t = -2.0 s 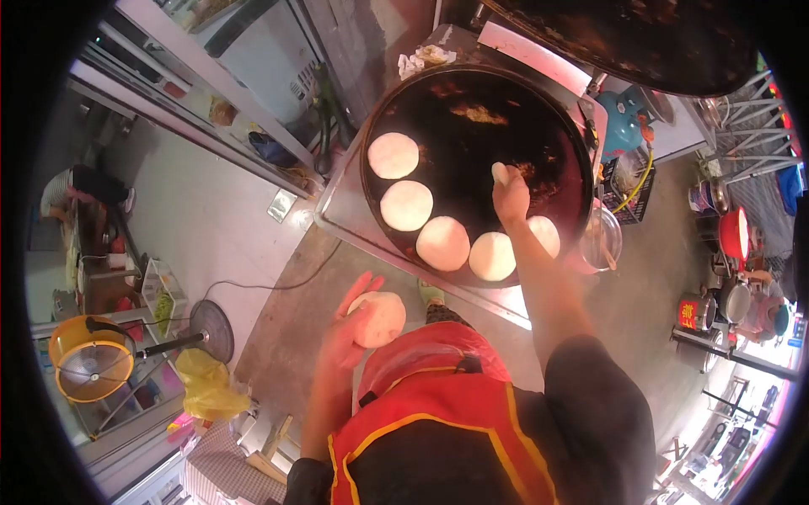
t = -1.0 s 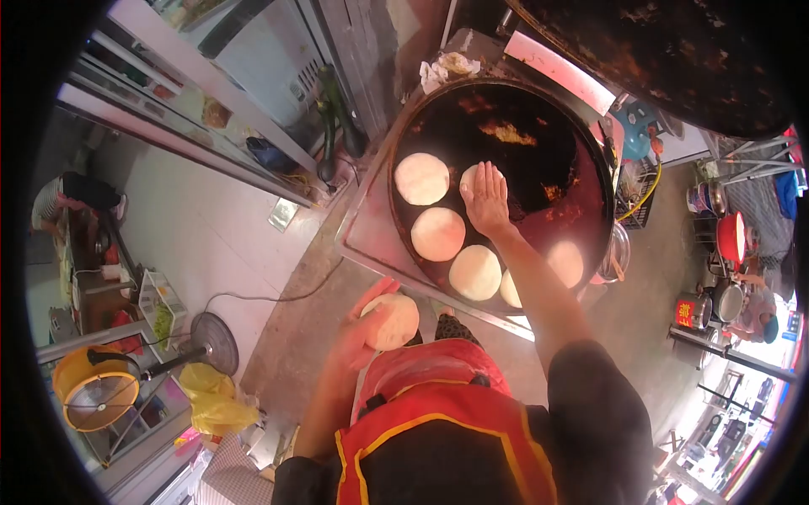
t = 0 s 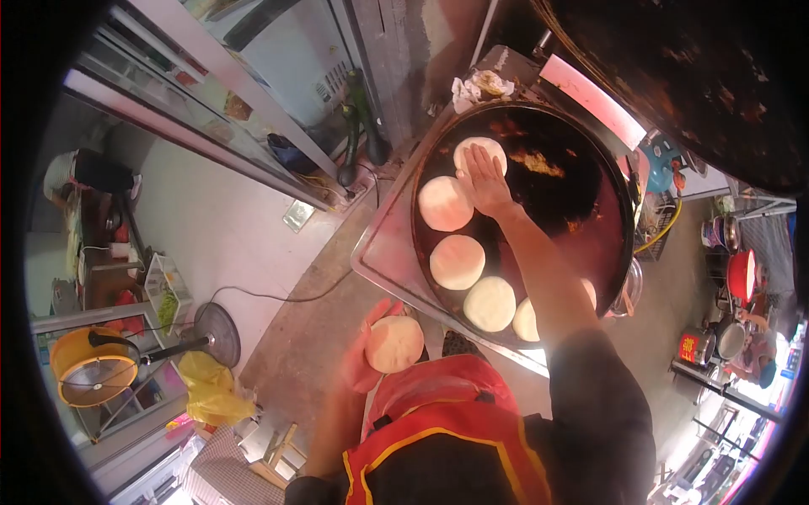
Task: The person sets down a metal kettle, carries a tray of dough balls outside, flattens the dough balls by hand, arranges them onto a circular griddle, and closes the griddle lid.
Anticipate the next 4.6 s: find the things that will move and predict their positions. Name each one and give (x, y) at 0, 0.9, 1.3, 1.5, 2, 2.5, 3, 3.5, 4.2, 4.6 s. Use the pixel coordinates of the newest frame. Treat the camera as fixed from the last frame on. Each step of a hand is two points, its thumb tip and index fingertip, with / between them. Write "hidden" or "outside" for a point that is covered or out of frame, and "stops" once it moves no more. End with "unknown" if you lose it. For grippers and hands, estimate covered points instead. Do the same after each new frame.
round white dough piece: (480, 158) (479, 137) stops
round white dough piece: (394, 343) (489, 253) (483, 241) (479, 224) (544, 238) (519, 208) (509, 216) (509, 215) (503, 139) (508, 135)
left hand: (365, 324)/(387, 302) (457, 230)/(469, 212) (452, 207)/(479, 211) (453, 205)/(470, 198) (446, 268)/(452, 247) (408, 280)/(417, 265) (407, 283)/(415, 269) (405, 282)/(415, 269) (384, 319)/(394, 308) (379, 369)/(386, 353)
right hand: (461, 177)/(470, 151) (496, 257)/(503, 236) (479, 243)/(492, 210) (480, 240)/(497, 216) (546, 232)/(553, 227) (514, 215)/(526, 198) (493, 214)/(506, 190) (484, 228)/(499, 199) (486, 150)/(498, 127) (478, 160)/(479, 133)

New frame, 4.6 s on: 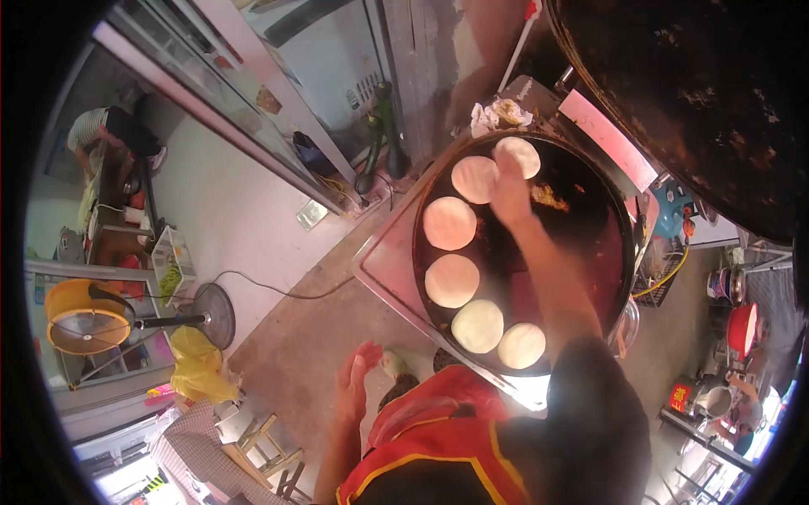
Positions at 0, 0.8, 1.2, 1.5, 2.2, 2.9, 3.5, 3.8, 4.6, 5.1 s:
left hand: (360, 355)/(371, 344) outside outside outside outside outside outside outside outside (333, 498)/(347, 486)
right hand: (487, 177)/(491, 152) (370, 486)/(360, 485) outside outside outside outside outside outside outside (391, 482)/(380, 474)

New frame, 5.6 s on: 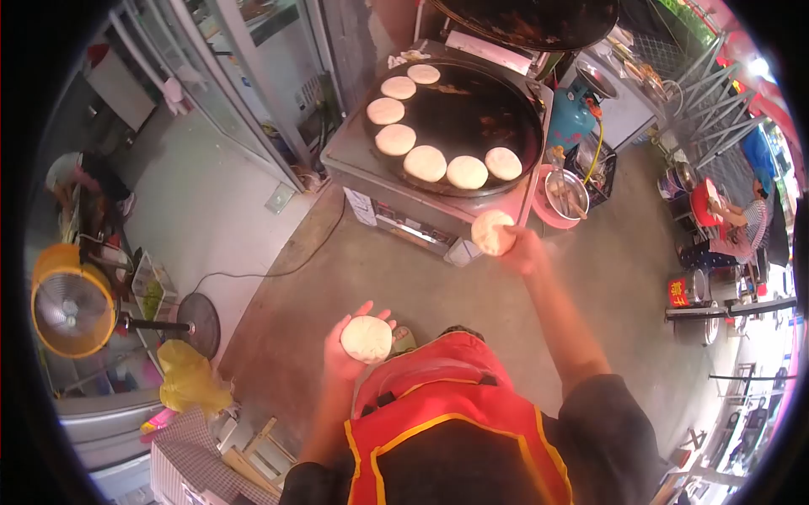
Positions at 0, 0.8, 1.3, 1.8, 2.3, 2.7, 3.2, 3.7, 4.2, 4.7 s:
round white dough piece: (367, 338) (383, 262) (388, 248) (391, 242) (415, 212) (470, 173) (487, 143) (472, 143) (469, 141) (469, 105)
round white dough piece: (493, 232) (495, 146) (508, 146) (510, 142) (522, 138) (523, 121) stops
left hand: (346, 320)/(370, 306) (360, 243)/(378, 238) (367, 226)/(386, 223) (368, 222)/(389, 219) (391, 190)/(413, 187) (472, 163)/(468, 151) (420, 181)/(419, 181) (420, 194)/(421, 197) (422, 198)/(422, 202) (416, 224)/(414, 227)
right hand: (503, 227)/(490, 219) (506, 165)/(490, 152) (493, 157)/(494, 139) (492, 164)/(496, 141) (495, 161)/(504, 140) (485, 159)/(455, 171) (493, 142)/(488, 136) (474, 157)/(470, 140) (470, 151)/(460, 139) (463, 101)/(462, 89)

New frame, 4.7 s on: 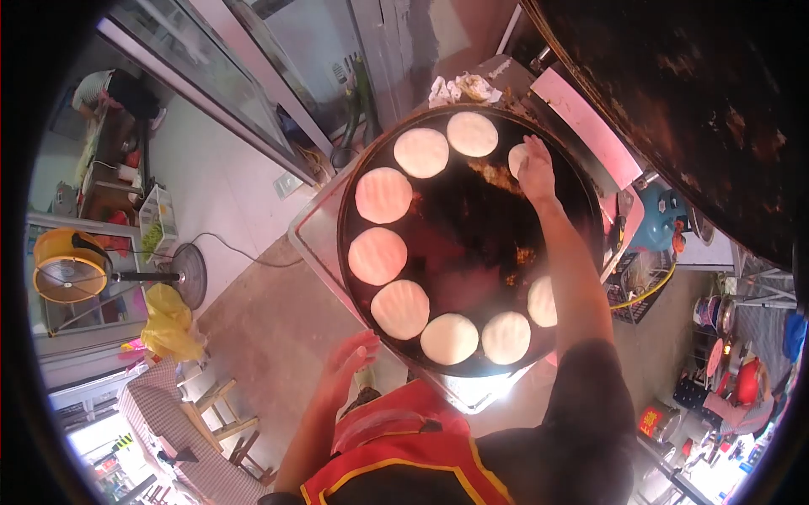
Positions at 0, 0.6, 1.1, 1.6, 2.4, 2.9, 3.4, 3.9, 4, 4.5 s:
left hand: (363, 348)/(370, 333) (362, 353)/(370, 338) (363, 357)/(373, 346) (352, 380)/(361, 368) outside/(306, 495) outside outside outside outside outside
right hand: (520, 154)/(526, 135) (492, 167)/(506, 143) (508, 167)/(524, 146) (502, 147)/(522, 135) (334, 465)/(325, 457) outside outside outside outside outside

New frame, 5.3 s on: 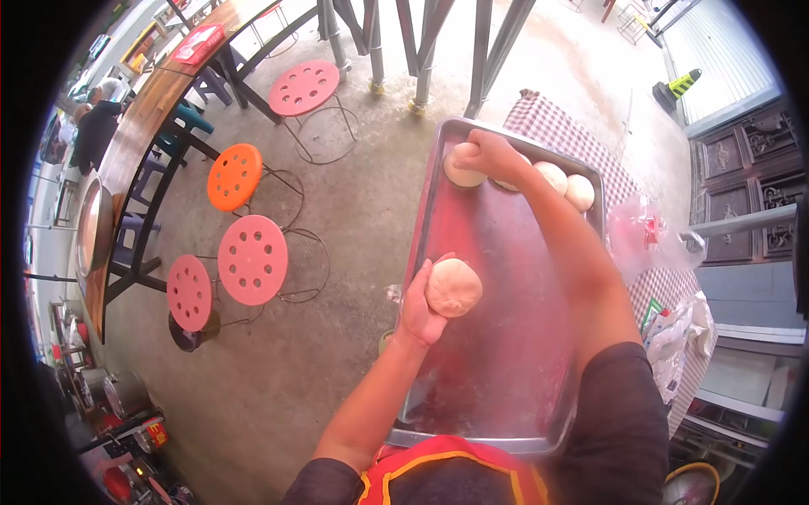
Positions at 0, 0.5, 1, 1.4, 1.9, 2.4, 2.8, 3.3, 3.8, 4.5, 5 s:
round white dough piece: (453, 288) (456, 308) (501, 420) (503, 504) outside outside outside outside outside stops
round white dough piece: (464, 165) (466, 179) (522, 407) (535, 484) outside outside outside outside outside outside outside
left hand: (428, 262)/(453, 256) (429, 277)/(456, 273) (454, 310)/(509, 315) (520, 415)/(519, 423) outside outside outside outside outside stops
right hand: (458, 164)/(468, 150) (472, 186)/(471, 165) (509, 375)/(520, 354) (539, 453)/(532, 426) outside outside outside outside outside outside outside

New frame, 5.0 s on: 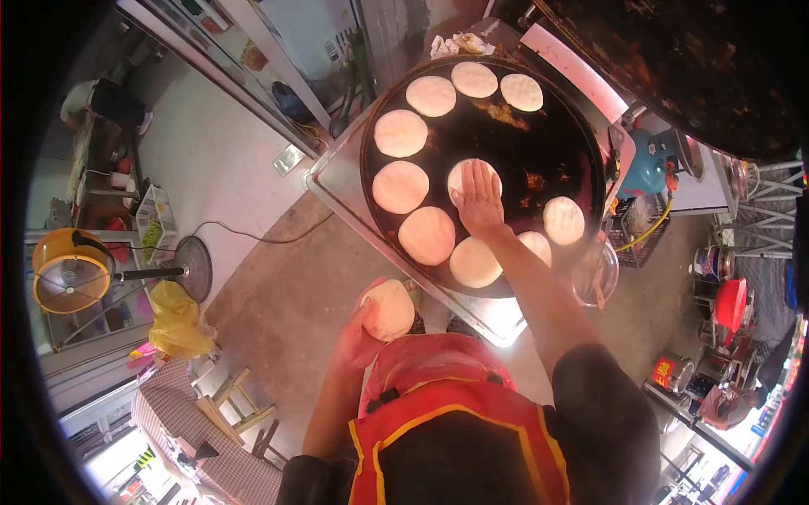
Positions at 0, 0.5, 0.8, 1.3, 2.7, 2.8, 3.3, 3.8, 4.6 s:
round white dough piece: (387, 309) (408, 266) (477, 230) (515, 170) (519, 160) (521, 161) (552, 130) (543, 140) hidden
round white dough piece: (474, 184) (458, 183) (458, 183) (458, 183) (458, 183) (458, 183) (458, 183) (458, 183) hidden
left hand: (368, 298)/(385, 282) (383, 252)/(402, 233) (451, 226)/(463, 207) (392, 259)/(406, 249) (396, 273)/(412, 267) (396, 274)/(412, 268) (394, 294)/(409, 287) (397, 381)/(406, 361) outside/(363, 493)
right hand: (456, 193)/(469, 165) (449, 217)/(461, 186) (486, 225)/(479, 214) (514, 171)/(517, 154) (493, 185)/(498, 154) (496, 185)/(501, 153) (525, 136)/(538, 115) (478, 220)/(471, 191) (359, 464)/(347, 467)

